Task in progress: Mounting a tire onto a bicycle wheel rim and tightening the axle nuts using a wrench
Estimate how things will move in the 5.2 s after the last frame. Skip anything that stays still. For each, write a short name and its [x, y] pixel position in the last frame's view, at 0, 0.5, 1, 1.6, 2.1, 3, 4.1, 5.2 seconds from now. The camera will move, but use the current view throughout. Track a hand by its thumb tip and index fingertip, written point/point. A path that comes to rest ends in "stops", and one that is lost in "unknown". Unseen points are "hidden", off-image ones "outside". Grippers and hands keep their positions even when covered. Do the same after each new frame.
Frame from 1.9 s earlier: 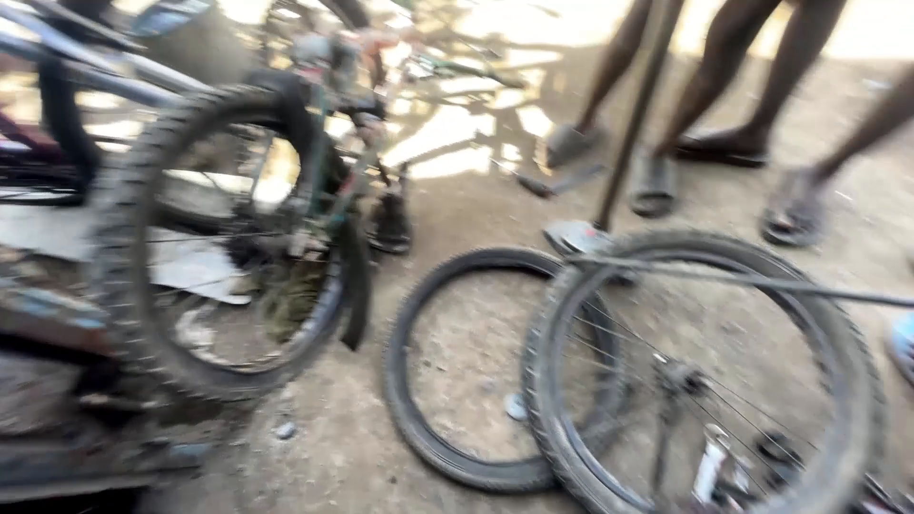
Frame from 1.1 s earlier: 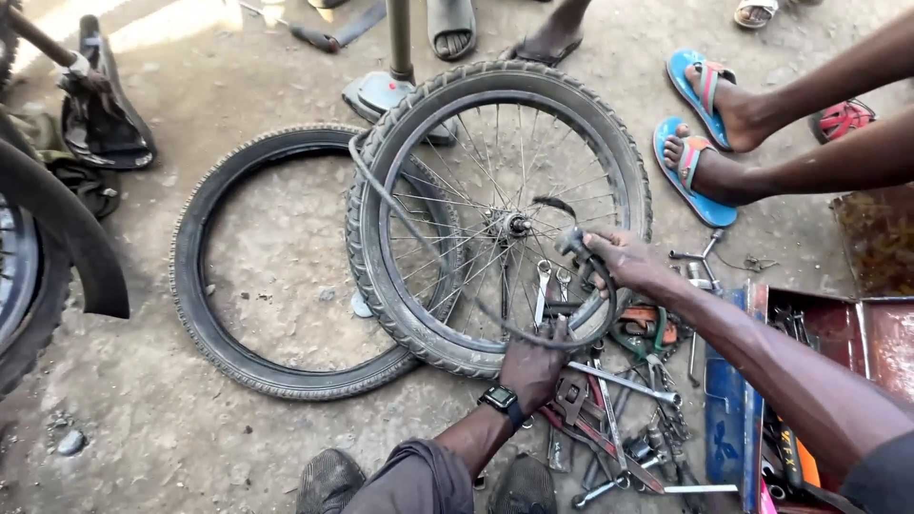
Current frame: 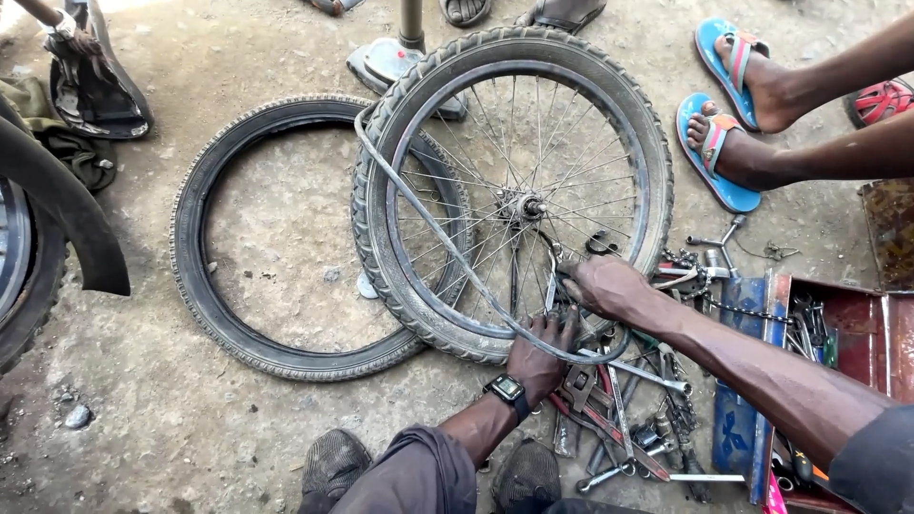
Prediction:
grey pump hose with valve chuck: [493, 303] [485, 315] [467, 336] [464, 330] [456, 329] [449, 319] [435, 328] [428, 327]
left hand: [561, 340]/[570, 321] [559, 343]/[570, 323] [560, 341]/[571, 327] [556, 353]/[566, 318] [553, 358]/[560, 317] [380, 222]/[344, 216] [404, 138]/[386, 144] [404, 156]/[386, 142]
right hand: [569, 280]/[576, 279] [569, 286]/[577, 285] [561, 294]/[576, 287] [562, 284]/[572, 286] [556, 281]/[567, 282] [555, 284]/[569, 293] [555, 289]/[556, 278] [557, 297]/[558, 282]

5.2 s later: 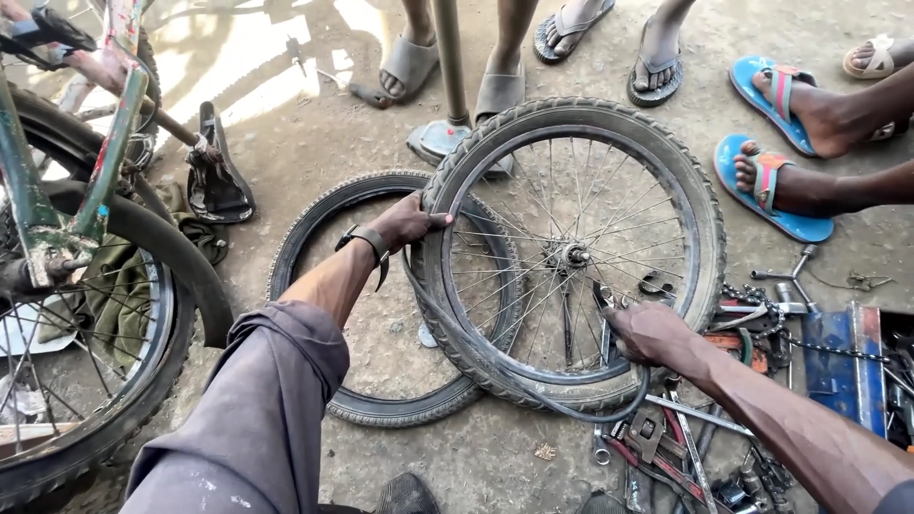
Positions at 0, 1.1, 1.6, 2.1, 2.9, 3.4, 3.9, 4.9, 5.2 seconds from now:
left hand: [461, 220]/[445, 210] [468, 210]/[444, 217] [462, 210]/[433, 216] [457, 201]/[429, 208] [450, 198]/[426, 210] [450, 202]/[424, 212] [449, 203]/[423, 212] [454, 229]/[431, 221] [455, 232]/[432, 218]
right hand: [618, 341]/[619, 325] [622, 335]/[619, 323] [624, 337]/[623, 330] [620, 331]/[612, 325] [617, 334]/[628, 344] [600, 309]/[623, 340] [607, 319]/[625, 343] [619, 339]/[625, 328] [619, 350]/[619, 330]

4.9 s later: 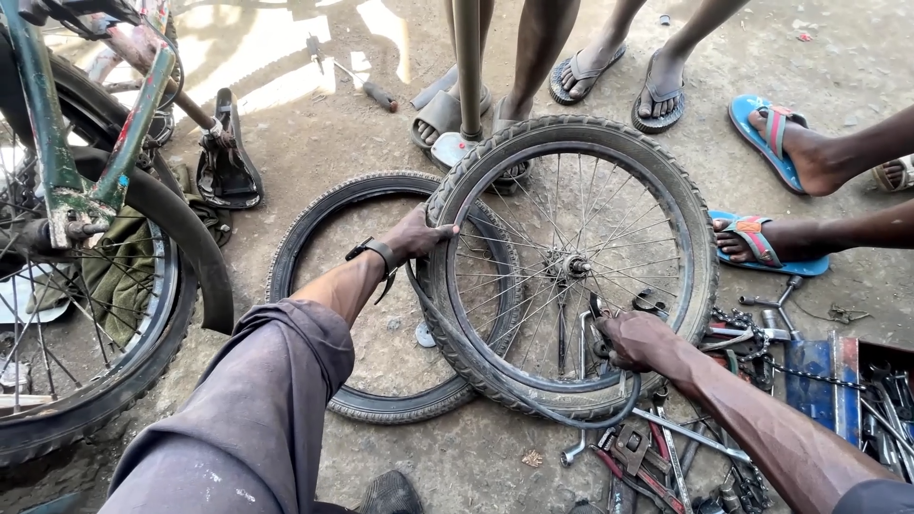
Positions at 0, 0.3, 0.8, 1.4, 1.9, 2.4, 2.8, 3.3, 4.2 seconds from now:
left hand: [465, 230]/[442, 221] [465, 233]/[443, 219] [461, 231]/[438, 217] [463, 230]/[439, 216] [465, 230]/[439, 219] [465, 231]/[438, 221] [471, 231]/[442, 221] [468, 231]/[440, 220] [471, 187]/[452, 207]
right hand: [615, 351]/[621, 341] [614, 361]/[615, 343] [612, 360]/[614, 337] [612, 353]/[621, 352] [616, 345]/[626, 347] [610, 336]/[620, 351] [620, 355]/[630, 349] [607, 332]/[623, 348] [607, 349]/[623, 354]

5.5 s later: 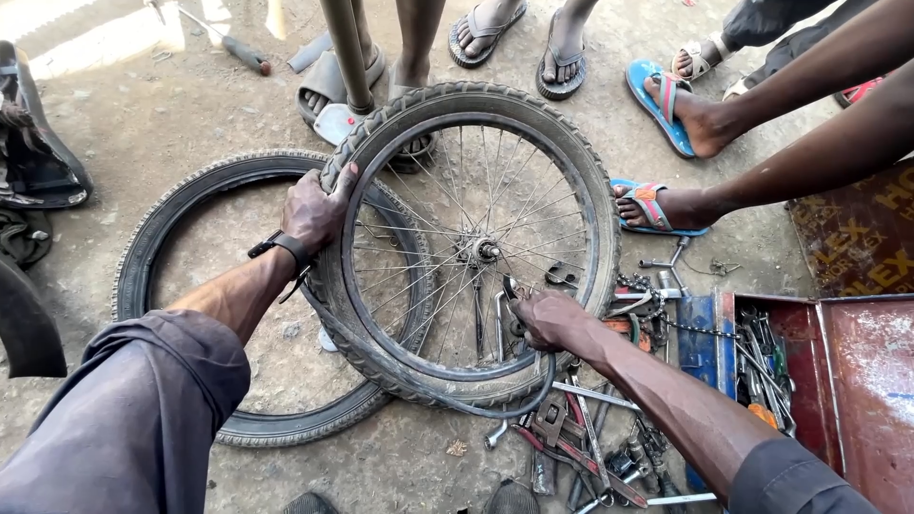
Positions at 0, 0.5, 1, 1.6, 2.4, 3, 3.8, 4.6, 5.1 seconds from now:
grey pump hose with valve chuck: [414, 387] [413, 386] [416, 389] [419, 390] [424, 391] [426, 392] [428, 386] [447, 386] [464, 378]
left hand: [354, 165]/[336, 192] [353, 166]/[334, 192] [353, 166]/[334, 192] [353, 166]/[334, 191] [352, 168]/[334, 193] [350, 171]/[331, 195] [357, 188]/[344, 203] [367, 206]/[338, 193] [366, 242]/[344, 239]
right hand: [522, 314]/[535, 328] [524, 322]/[535, 325] [530, 328]/[536, 331] [530, 331]/[535, 328] [519, 328]/[538, 327] [527, 336]/[540, 332] [526, 340]/[523, 309] [530, 339]/[527, 311] [523, 330]/[523, 304]

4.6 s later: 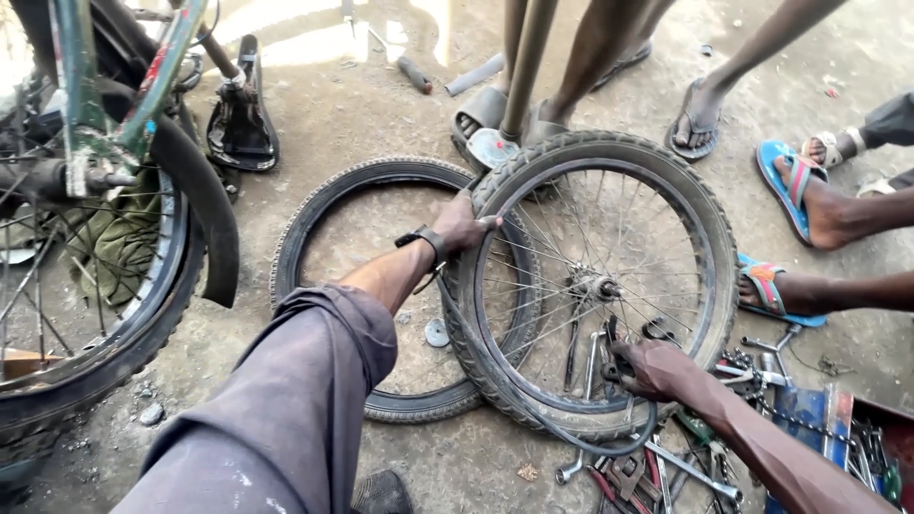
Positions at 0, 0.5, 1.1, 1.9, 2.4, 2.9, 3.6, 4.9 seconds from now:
grey pump hose with valve chuck: [521, 405] [540, 403] [528, 399] [481, 384] [460, 350] [423, 245] [627, 392] [497, 341]
spoked bicycle wheel with knobby tire: [593, 286] [591, 286] [589, 280] [587, 285] [587, 279] [581, 266] [602, 269] [613, 258]
left hand: [502, 219]/[475, 201] [489, 250]/[467, 243] [483, 244]/[468, 239] [484, 213]/[461, 211] [482, 220]/[453, 201] [465, 238]/[448, 192] [490, 236]/[495, 177] [508, 231]/[518, 211]
right hand: [617, 383]/[618, 355] [613, 372]/[616, 347] [610, 368]/[616, 338] [606, 371]/[621, 357] [624, 357]/[619, 348] [606, 335]/[612, 339] [630, 356]/[628, 350] [632, 345]/[637, 337]

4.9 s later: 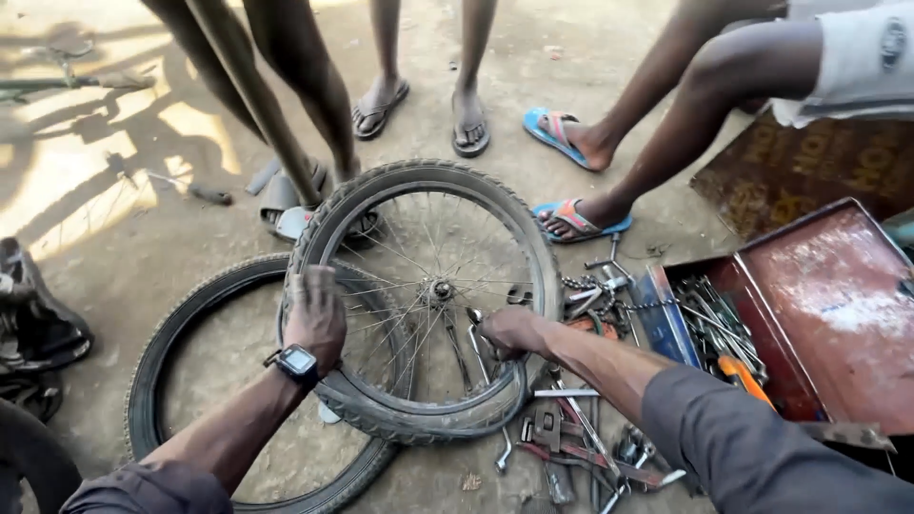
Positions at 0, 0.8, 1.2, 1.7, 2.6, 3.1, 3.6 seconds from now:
grey pump hose with valve chuck: [393, 415] [402, 446] [401, 451] [388, 462] [390, 465] [394, 462] [403, 459]
spoked bicycle wheel with knobby tire: [431, 296] [428, 309] [428, 309] [426, 315] stops
left hand: [336, 321]/[339, 300] [346, 357]/[363, 304] [335, 338]/[331, 283] [304, 286]/[296, 310] [305, 292]/[294, 320] stops
right hand: [500, 351]/[502, 341] [493, 355]/[499, 360] [497, 376]/[501, 360] [490, 373]/[498, 362] stops

